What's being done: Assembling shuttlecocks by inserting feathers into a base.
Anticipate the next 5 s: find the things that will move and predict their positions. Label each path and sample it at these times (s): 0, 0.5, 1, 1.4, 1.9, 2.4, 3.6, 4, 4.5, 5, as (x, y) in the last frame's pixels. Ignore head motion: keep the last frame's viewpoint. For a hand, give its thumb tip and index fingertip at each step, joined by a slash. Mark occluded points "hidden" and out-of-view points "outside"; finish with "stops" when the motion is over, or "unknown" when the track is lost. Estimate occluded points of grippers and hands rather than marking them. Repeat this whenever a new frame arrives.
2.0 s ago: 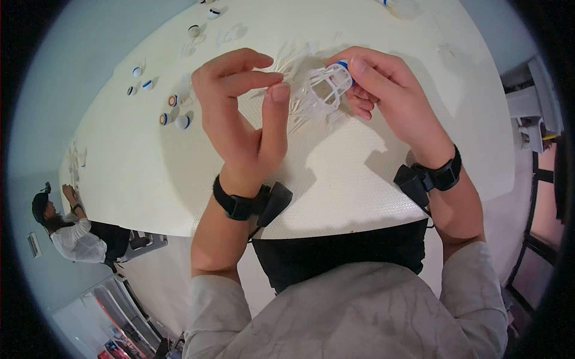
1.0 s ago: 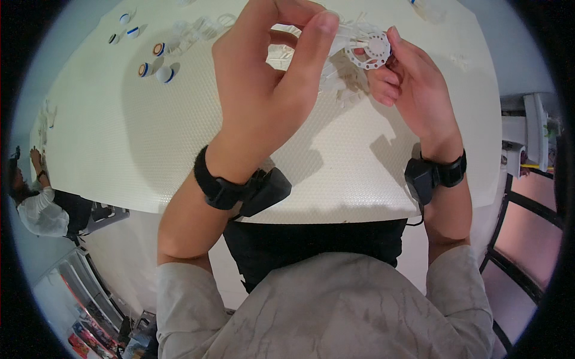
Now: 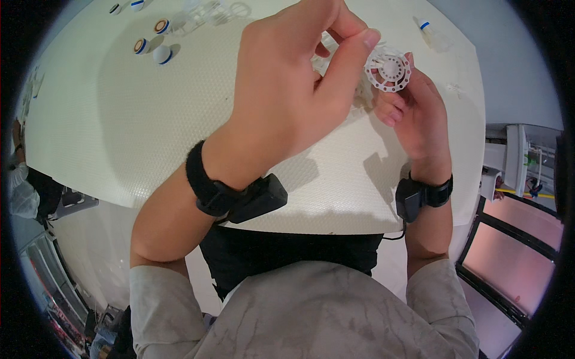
partly assembled shuttlecock with blue band: (388, 69) (383, 72) (385, 70) (364, 78) (357, 80) (408, 39) (360, 61) (347, 70) (349, 75) (351, 73)
white feather: (373, 43) (374, 41) (365, 42) (323, 65) (323, 65) hidden hidden hidden hidden hidden
white feather: hidden hidden hidden hidden hidden hidden outside outside (323, 10) (330, 16)
left hand: (363, 39)/(355, 42) (363, 44)/(358, 44) (368, 45)/(362, 29) (345, 66)/(354, 56) (348, 71)/(354, 59) (302, 65)/(299, 60) (312, 7)/(313, 4) (333, 25)/(329, 13) (339, 39)/(339, 28) (343, 42)/(343, 28)
right hand: (414, 52)/(380, 75) (413, 55)/(380, 77) (408, 53)/(388, 84) (391, 63)/(363, 67) (380, 69)/(356, 72) (432, 41)/(420, 67) (386, 53)/(382, 89) (376, 60)/(353, 91) (372, 61)/(348, 91) (373, 61)/(369, 97)

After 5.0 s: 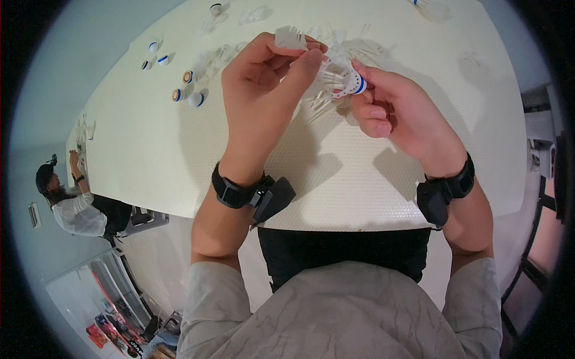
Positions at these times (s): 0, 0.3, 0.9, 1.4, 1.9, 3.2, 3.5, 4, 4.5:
partly assembled shuttlecock with blue band: (341, 79) (343, 74) (343, 75) (345, 75) (345, 71) (374, 71) (375, 71) (375, 75) (364, 86)
white feather: (295, 39) (293, 40) (291, 41) (303, 49) (298, 47) (327, 52) (330, 53) (330, 52) (328, 68)
left hand: (314, 57)/(310, 44) (312, 55)/(313, 42) (313, 57)/(308, 47) (323, 63)/(324, 49) (302, 48)/(295, 38) (330, 60)/(319, 53) (335, 62)/(324, 49) (342, 64)/(329, 42) (340, 79)/(335, 69)
right hand: (357, 60)/(363, 96) (361, 57)/(351, 91) (365, 58)/(368, 91) (364, 53)/(377, 97) (366, 50)/(382, 91) (385, 48)/(362, 84) (387, 46)/(362, 84) (387, 45)/(375, 86) (379, 49)/(379, 92)

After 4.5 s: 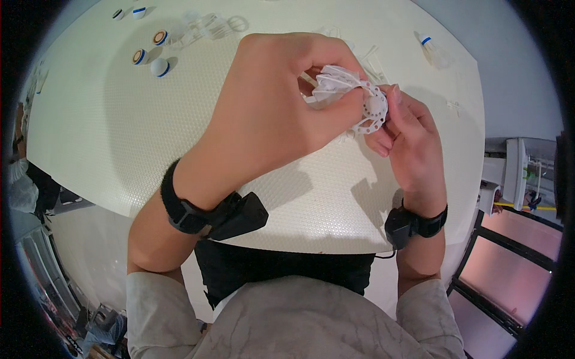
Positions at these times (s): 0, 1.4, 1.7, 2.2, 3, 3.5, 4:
partly assembled shuttlecock with blue band: (368, 108) (358, 112) (356, 111) (337, 102) (367, 69) (382, 53) (397, 57)
white feather: (340, 76) (322, 97) (320, 95) (300, 84) hidden hidden hidden
left hand: (348, 93)/(346, 80) (337, 104)/(350, 94) (332, 93)/(345, 83) (316, 91)/(325, 77) (279, 94)/(285, 84) (281, 92)/(284, 84) (306, 88)/(323, 48)
right hand: (397, 78)/(378, 118) (382, 91)/(357, 109) (384, 83)/(369, 120) (370, 83)/(345, 112) unknown

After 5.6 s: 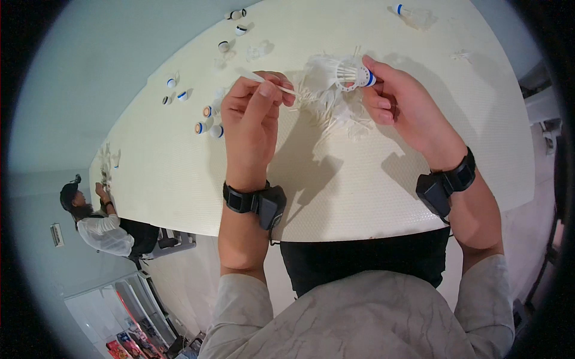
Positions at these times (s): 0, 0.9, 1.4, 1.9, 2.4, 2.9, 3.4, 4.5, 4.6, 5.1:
partly assembled shuttlecock with blue band: (348, 75) (337, 98) (347, 95) (356, 91) (357, 91) (354, 93) (353, 90) (342, 109) stops
white feather: (262, 82) (272, 90) (294, 75) (304, 68) (303, 69) (297, 70) (303, 69) (308, 100) stops
left hand: (268, 84)/(273, 80) (286, 87)/(282, 79) (311, 79)/(295, 84) (320, 75)/(315, 61) (318, 76)/(312, 75) (309, 74)/(308, 77) (291, 74)/(286, 62) (330, 104)/(327, 73) (329, 102)/(325, 73) (331, 103)/(324, 67)
right hand: (367, 57)/(377, 89) (354, 76)/(349, 110) (357, 79)/(359, 110) (366, 75)/(361, 110) (368, 80)/(353, 112) (368, 72)/(357, 116) (366, 68)/(353, 111) (353, 84)/(365, 120) (352, 84)/(368, 120) (351, 85)/(373, 117)

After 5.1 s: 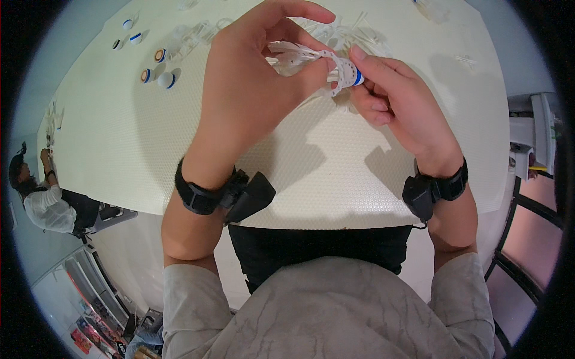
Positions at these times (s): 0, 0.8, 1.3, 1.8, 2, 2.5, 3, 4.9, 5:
partly assembled shuttlecock with blue band: (337, 73) (341, 76) (336, 85) (330, 82) (331, 80) (330, 87) (329, 72) (311, 88) (325, 76)
white feather: (295, 49) (297, 55) (297, 73) (294, 70) (294, 68) (292, 77) hidden hidden hidden
left hand: (327, 62)/(329, 17) (328, 63)/(331, 18) (320, 77)/(335, 34) (311, 76)/(334, 35) (307, 71)/(327, 28) (306, 83)/(328, 50) (314, 60)/outside unknown
right hand: (356, 48)/(371, 92) (356, 51)/(374, 94) (350, 57)/(358, 97) (350, 55)/(356, 95) (351, 53)/(357, 94) (345, 58)/(357, 101) (349, 49)/(374, 95) (335, 55)/(333, 105) (349, 44)/(355, 95)

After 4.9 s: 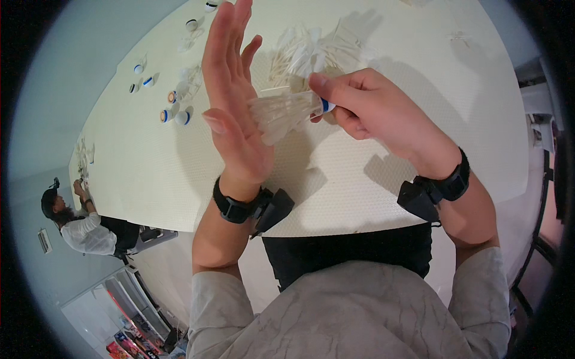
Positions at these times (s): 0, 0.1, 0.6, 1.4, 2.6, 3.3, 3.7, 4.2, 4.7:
partly assembled shuttlecock with blue band: (300, 108) (310, 94) (341, 21) (338, 18) (311, 96) (307, 91) (308, 82) stops
white feather: hidden hidden hidden (309, 98) (218, 61) (223, 74) (234, 61) stops
right hand: (313, 74)/(326, 119) (323, 60)/(345, 105) (371, 5)/(370, 43) (366, 8)/(341, 40) (321, 66)/(333, 108) (319, 59)/(336, 107) (323, 52)/(331, 102) stops

